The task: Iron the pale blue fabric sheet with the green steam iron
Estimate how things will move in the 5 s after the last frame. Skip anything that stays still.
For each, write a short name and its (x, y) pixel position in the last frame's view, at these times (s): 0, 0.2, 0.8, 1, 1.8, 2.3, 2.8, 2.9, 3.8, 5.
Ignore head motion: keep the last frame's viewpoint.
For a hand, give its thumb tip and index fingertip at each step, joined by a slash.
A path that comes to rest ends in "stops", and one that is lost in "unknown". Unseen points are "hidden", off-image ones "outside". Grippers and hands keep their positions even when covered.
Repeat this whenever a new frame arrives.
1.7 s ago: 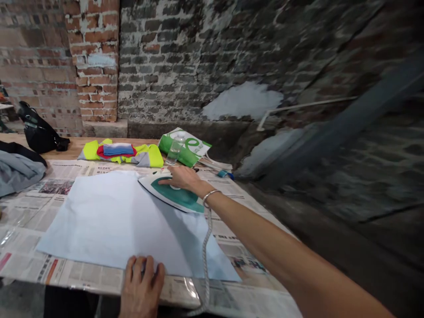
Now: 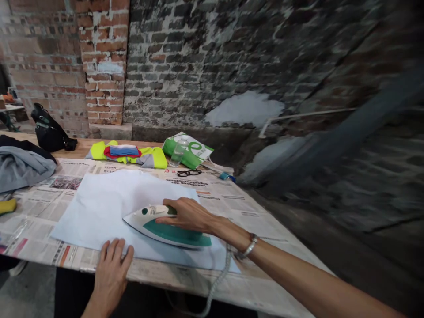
green and white steam iron: (168, 228) (158, 226) (146, 202) (148, 220) (137, 221) (126, 196) (120, 209) (117, 203) (105, 199) (233, 236)
left hand: (122, 266)/(132, 248) (123, 265)/(132, 248) (120, 264)/(132, 248) (120, 264)/(132, 249) (123, 264)/(132, 250) (121, 269)/(132, 249) (76, 258)/(79, 238) (73, 257)/(79, 238) (74, 257)/(77, 239) (105, 272)/(106, 245)
right hand: (154, 219)/(165, 214) (144, 217)/(155, 211) (133, 197)/(143, 193) (137, 219)/(146, 211) (123, 220)/(134, 212) (110, 182)/(124, 179) (105, 208)/(116, 198) (101, 197)/(114, 190) (89, 190)/(102, 185) (216, 212)/(229, 212)

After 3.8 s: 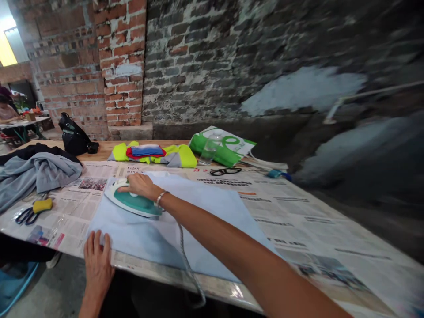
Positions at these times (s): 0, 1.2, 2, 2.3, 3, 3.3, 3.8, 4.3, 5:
green and white steam iron: (134, 199) (301, 247) (254, 219) (246, 195) (226, 229) (224, 228) (206, 204) (208, 205) (180, 200)
left hand: (107, 254)/(108, 237) (141, 271)/(142, 244) (247, 311)/(242, 277) (253, 315)/(242, 277) outside/(242, 281) (206, 277)/(206, 269) (200, 278)/(195, 267) (194, 275)/(192, 269) (196, 273)/(194, 266)
right hand: (117, 189)/(129, 185) (273, 216)/(291, 216) (231, 197)/(247, 195) (229, 174)/(249, 176) (202, 213)/(214, 207) (205, 219)/(215, 212) (187, 191)/(198, 182) (189, 190)/(203, 186) (164, 186)/(178, 181)

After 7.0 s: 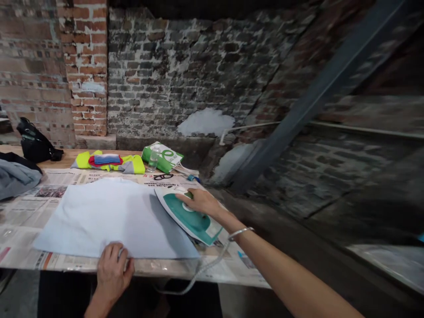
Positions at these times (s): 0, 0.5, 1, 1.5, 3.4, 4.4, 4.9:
green and white steam iron: (187, 215) (167, 217) (175, 204) (155, 231) (145, 187) (122, 217) (141, 222)
right hand: (175, 193)/(185, 197) (154, 198)/(165, 198) (167, 185)/(176, 188) (141, 219)/(150, 214) (136, 177)/(146, 175) (108, 210)/(116, 202) (125, 211)/(134, 206)

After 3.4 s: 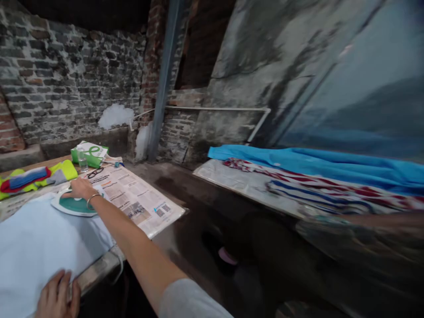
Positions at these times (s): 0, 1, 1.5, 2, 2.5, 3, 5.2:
green and white steam iron: (76, 202) (57, 251) (76, 245) (96, 243) (98, 240) (105, 222) (141, 230)
right hand: (61, 198)/(74, 190) (35, 255)/(46, 238) (55, 244)/(67, 231) (85, 245)/(89, 231) (86, 237)/(95, 226) (91, 219)/(101, 211) (132, 218)/(139, 218)

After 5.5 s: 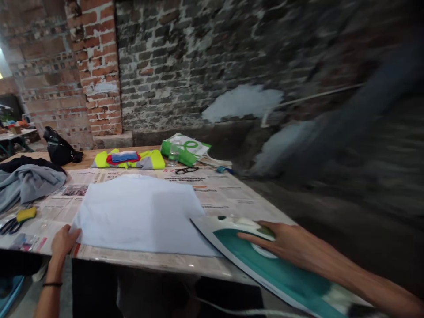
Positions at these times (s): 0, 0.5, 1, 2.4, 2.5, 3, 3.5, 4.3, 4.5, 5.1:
green and white steam iron: (268, 263) (156, 223) (167, 230) (217, 248) (234, 251) (161, 201) (138, 192) (216, 196) (202, 200) (162, 213)
left hand: (78, 229)/(73, 233) (87, 212)/(91, 206) (94, 215)/(94, 207) (94, 214)/(93, 206) (94, 215)/(93, 206) (100, 196)/(101, 191) (105, 196)/(101, 189) (103, 193)/(99, 186) (100, 197)/(96, 189) (100, 224)/(92, 211)
right hand: (242, 231)/(250, 234) (139, 219)/(148, 212) (155, 221)/(164, 218) (217, 233)/(211, 231) (230, 234)/(224, 231) (162, 190)/(160, 187) (139, 183)/(138, 180) (216, 186)/(217, 181) (204, 190)/(204, 186) (165, 204)/(162, 198)

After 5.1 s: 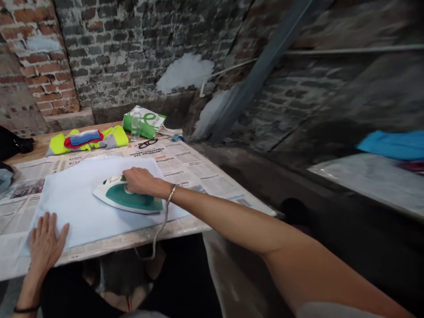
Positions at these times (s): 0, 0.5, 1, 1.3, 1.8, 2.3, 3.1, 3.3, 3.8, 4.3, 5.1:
green and white steam iron: (129, 195) (197, 191) (176, 184) (168, 183) (161, 163) (187, 188) (170, 175) (173, 187) (132, 221) (79, 221) (95, 207)
left hand: (64, 227)/(53, 215) (62, 231)/(51, 218) (158, 227)/(159, 212) (176, 235)/(171, 218) (181, 243)/(171, 218) (183, 247)/(171, 220) (189, 254)/(173, 222) (179, 248)/(161, 216) (58, 245)/(53, 240) (48, 247)/(42, 248) (46, 243)/(38, 244)
right hand: (129, 186)/(126, 180) (200, 180)/(199, 174) (179, 172)/(175, 166) (171, 170)/(167, 165) (165, 150)/(164, 148) (186, 175)/(183, 168) (171, 163)/(170, 160) (171, 170)/(167, 166) (129, 207)/(123, 204) (74, 208)/(72, 206) (94, 198)/(91, 192)

